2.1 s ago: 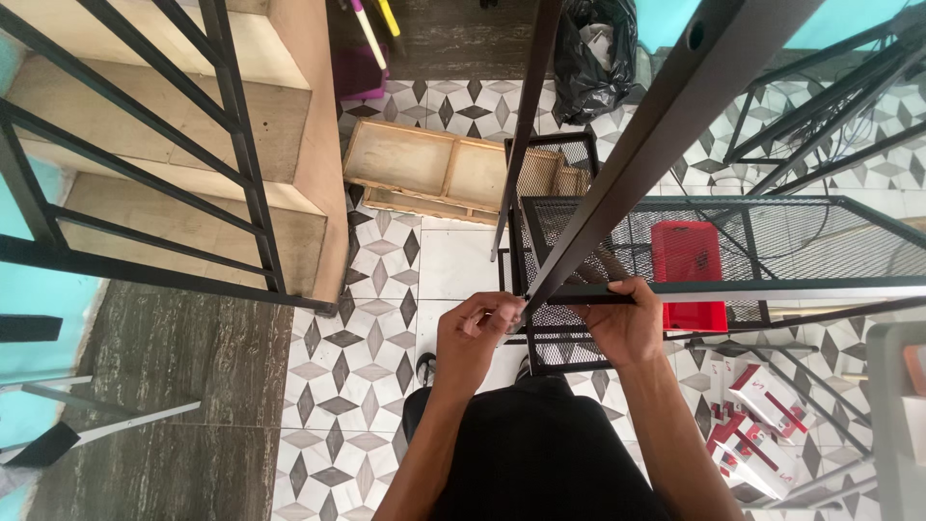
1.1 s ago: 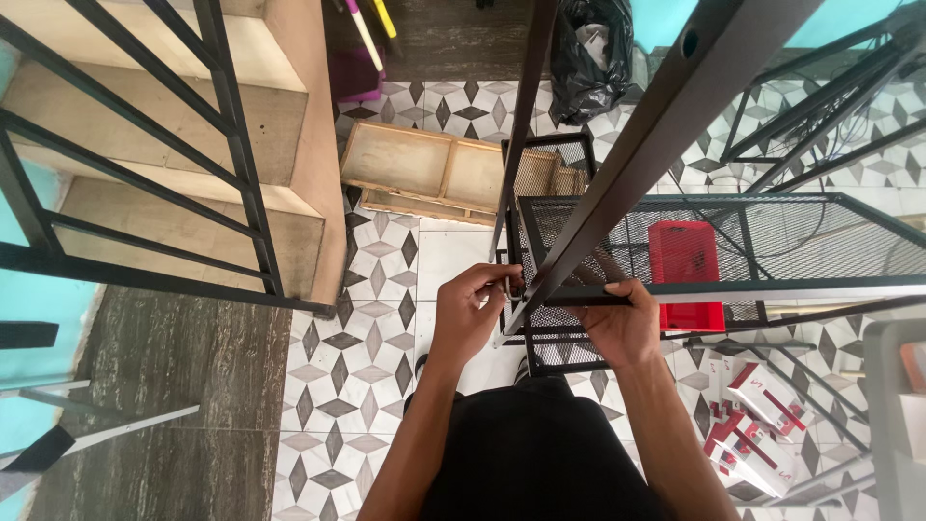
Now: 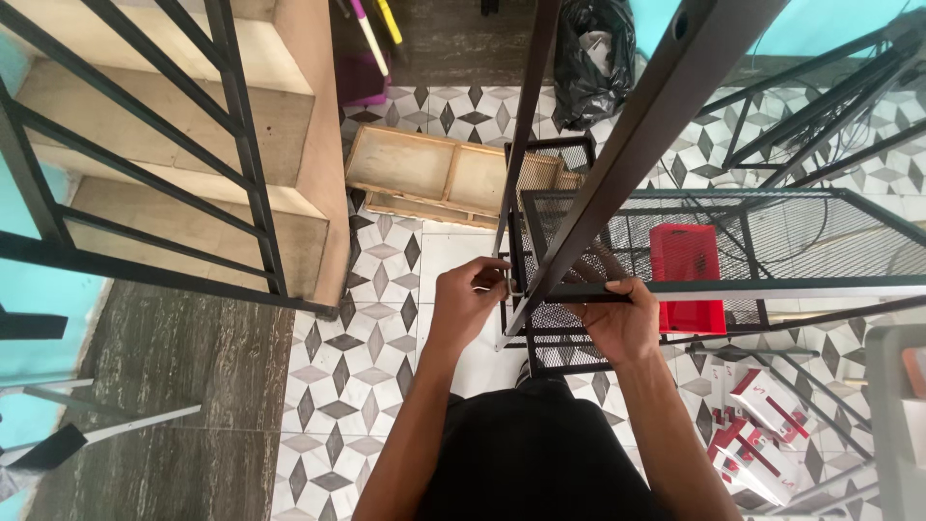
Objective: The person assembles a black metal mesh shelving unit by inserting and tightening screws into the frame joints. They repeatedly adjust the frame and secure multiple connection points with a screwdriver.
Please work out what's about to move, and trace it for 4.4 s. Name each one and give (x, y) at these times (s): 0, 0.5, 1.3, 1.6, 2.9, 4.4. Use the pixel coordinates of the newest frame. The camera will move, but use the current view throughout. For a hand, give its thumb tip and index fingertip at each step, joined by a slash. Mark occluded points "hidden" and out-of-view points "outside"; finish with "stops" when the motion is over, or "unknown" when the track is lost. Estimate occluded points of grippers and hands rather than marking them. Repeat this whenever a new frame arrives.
black metal mesh shelving unit: (709, 242) (710, 239) (708, 245) (711, 248) (682, 280) (682, 280)
small silver hex key: (509, 285) (516, 302) (511, 288) (511, 293) (630, 385) hidden
left hand: (508, 285)/(509, 268) (523, 313)/(510, 293) (514, 284)/(507, 270) (512, 282)/(498, 262) (631, 397)/(624, 394) (589, 408)/(600, 414)
right hand: (615, 283)/(578, 253) (616, 280)/(576, 262) (613, 287)/(576, 261) (612, 286)/(572, 264) (675, 340)/(665, 327) (662, 375)/(662, 363)

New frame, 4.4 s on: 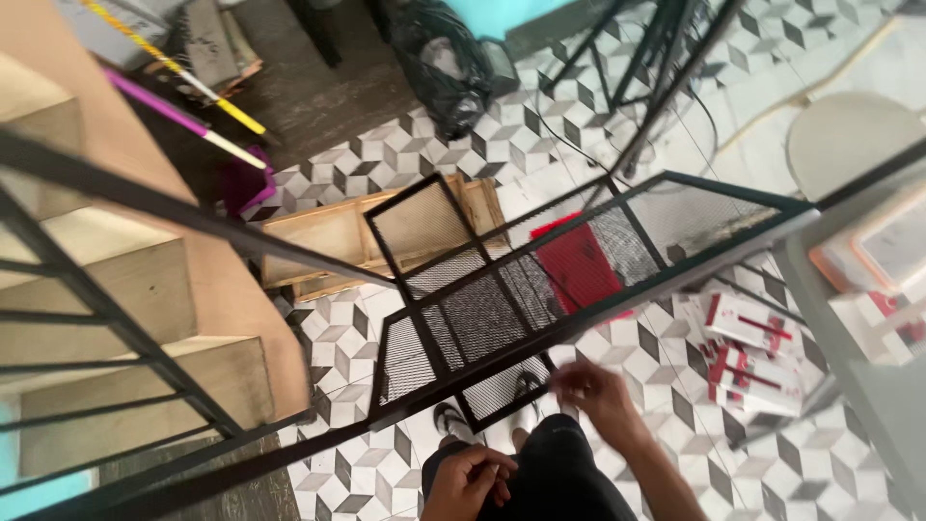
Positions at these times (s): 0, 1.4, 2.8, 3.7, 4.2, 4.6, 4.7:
black metal mesh shelving unit: (550, 282) (586, 238) (582, 204) (572, 187) (553, 189) (560, 194) (563, 194)
small silver hex key: hidden (314, 355) (310, 280) hidden hidden hidden hidden
black screw: hidden (333, 361) (326, 263) (332, 245) (332, 235) stops
left hand: (497, 466)/(511, 468) (323, 370)/(333, 382) (318, 269)/(334, 278) (328, 246)/(336, 245) stops
right hand: (561, 394)/(557, 381) (424, 271)/(441, 269) (342, 231)/(350, 222) (331, 238)/(351, 214) (335, 230)/(346, 213) (353, 230)/(362, 212) (358, 229)/(364, 212)

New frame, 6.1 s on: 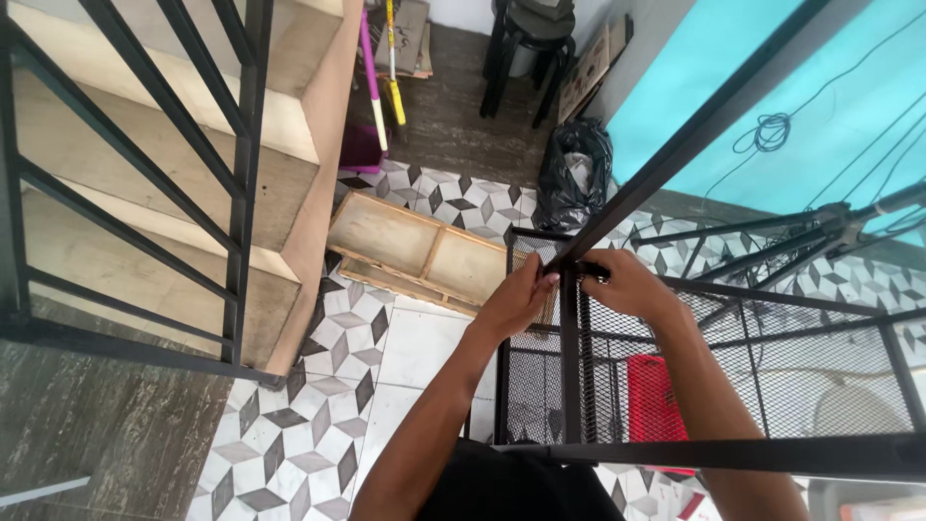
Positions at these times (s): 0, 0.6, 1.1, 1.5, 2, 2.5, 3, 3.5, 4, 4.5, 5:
black metal mesh shelving unit: (738, 369) (742, 376) (738, 373) (739, 370) (735, 368) (734, 368) (735, 380) (735, 382) (734, 384) (727, 385) (724, 384)
left hand: (553, 275)/(537, 276) (553, 267)/(539, 267) (555, 266)/(541, 266) (538, 253)/(540, 254) (541, 251)/(545, 258) (548, 259)/(535, 265) (543, 257)/(537, 260) (544, 259)/(543, 261) (537, 255)/(541, 268) (537, 250)/(538, 260) (526, 248)/(528, 270)
right hand: (588, 281)/(577, 262) (584, 278)/(570, 260) (581, 277)/(576, 259) (555, 291)/(574, 270) (557, 285)/(569, 265) (554, 285)/(566, 255) (551, 281)/(560, 252) (547, 271)/(555, 259) (549, 267)/(556, 265) (547, 265)/(556, 257) (546, 266)/(554, 255)

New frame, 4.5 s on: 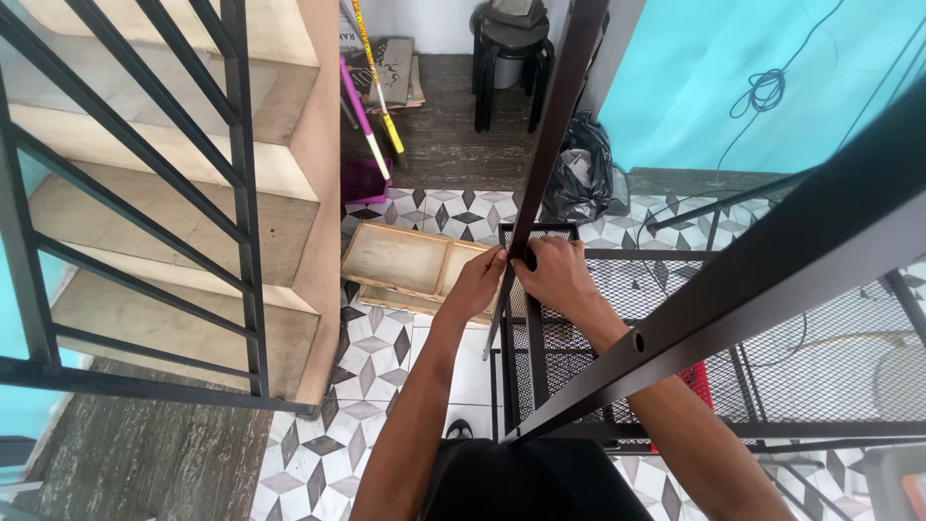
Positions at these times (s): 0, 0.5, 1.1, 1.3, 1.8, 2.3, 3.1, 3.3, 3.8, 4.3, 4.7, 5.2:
black metal mesh shelving unit: (716, 347) (713, 347) (714, 344) (706, 348) (711, 346) (705, 358) (714, 350) (713, 353) (713, 353) (707, 359) (701, 345) (693, 338)
small silver hex key: hidden hidden hidden hidden hidden hidden hidden hidden hidden (463, 295) (506, 358) hidden
left hand: (505, 249)/(512, 259) (499, 250)/(505, 271) (497, 252)/(508, 274) (497, 257)/(507, 273) (489, 254)/(486, 269) (488, 254)/(486, 271) (479, 259)/(490, 271) (476, 257)/(479, 273) (493, 276)/(490, 265) (464, 307)/(466, 283) (492, 353)/(505, 361) (509, 368)/(511, 362)
right hand: (516, 262)/(526, 253) (514, 264)/(522, 251) (519, 280)/(525, 251) (515, 282)/(524, 253) (511, 285)/(522, 266) (500, 300)/(512, 287) (499, 286)/(519, 266) (500, 284)/(519, 264) (517, 266)/(517, 266) (514, 266)/(511, 269) (511, 263)/(506, 259) (516, 257)/(508, 253)

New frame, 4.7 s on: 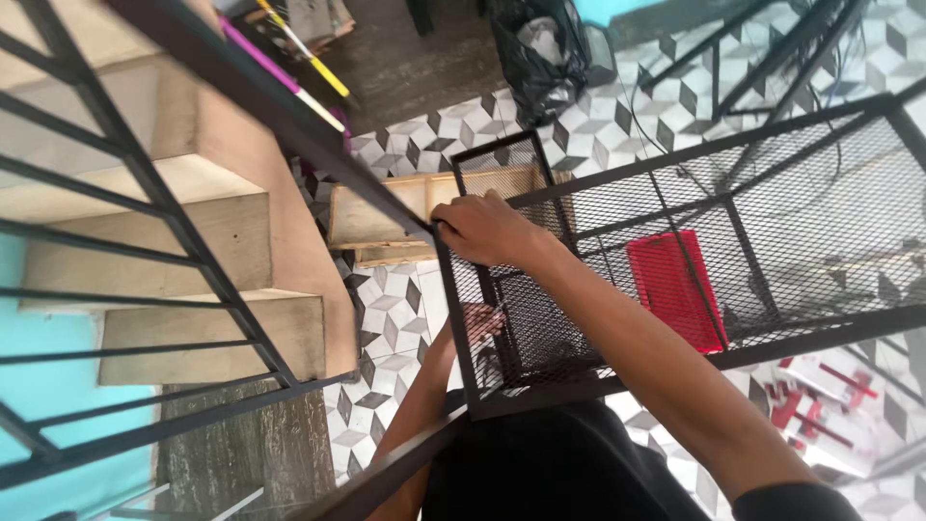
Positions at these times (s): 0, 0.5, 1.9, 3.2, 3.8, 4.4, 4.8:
black metal mesh shelving unit: (680, 260) (672, 253) (677, 264) (686, 272) (681, 278) (650, 289) (632, 286)
left hand: (479, 308)/(494, 313) (508, 312)/(510, 304) (433, 232)/(430, 222) (431, 232)/(426, 222) (439, 228)/(428, 217) stops
right hand: (442, 229)/(440, 224) (444, 222)/(441, 216) (446, 266)/(459, 227) (445, 261)/(457, 218) (450, 258)/(446, 215) (445, 242)/(454, 226) (446, 240)/(448, 221)

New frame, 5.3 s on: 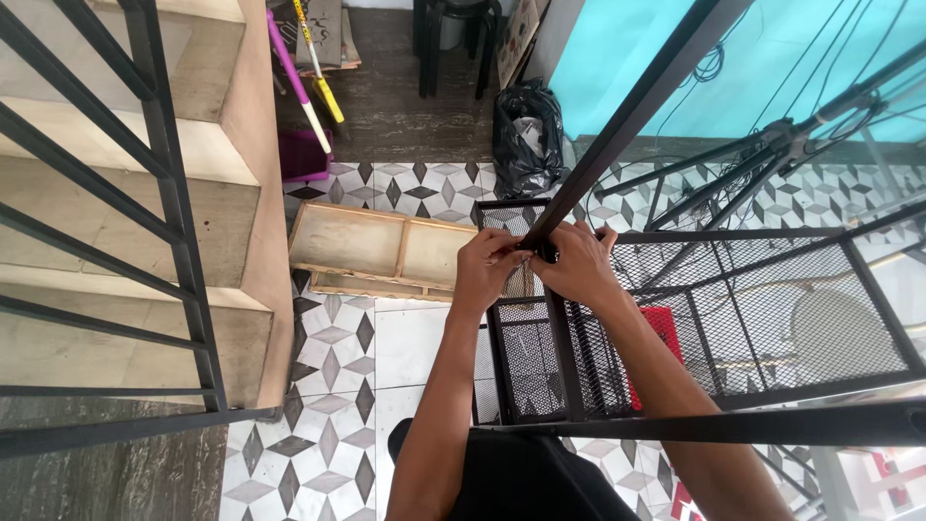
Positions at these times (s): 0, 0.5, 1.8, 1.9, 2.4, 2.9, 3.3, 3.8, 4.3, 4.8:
left hand: (526, 254)/(524, 239) (515, 251)/(516, 245) (515, 240)/(514, 250) (520, 246)/(515, 249) (526, 246)/(516, 250) (524, 245)/(514, 246) (523, 240)/(516, 244) (523, 240)/(515, 239) (525, 242)/(512, 242) (509, 241)/(509, 248)

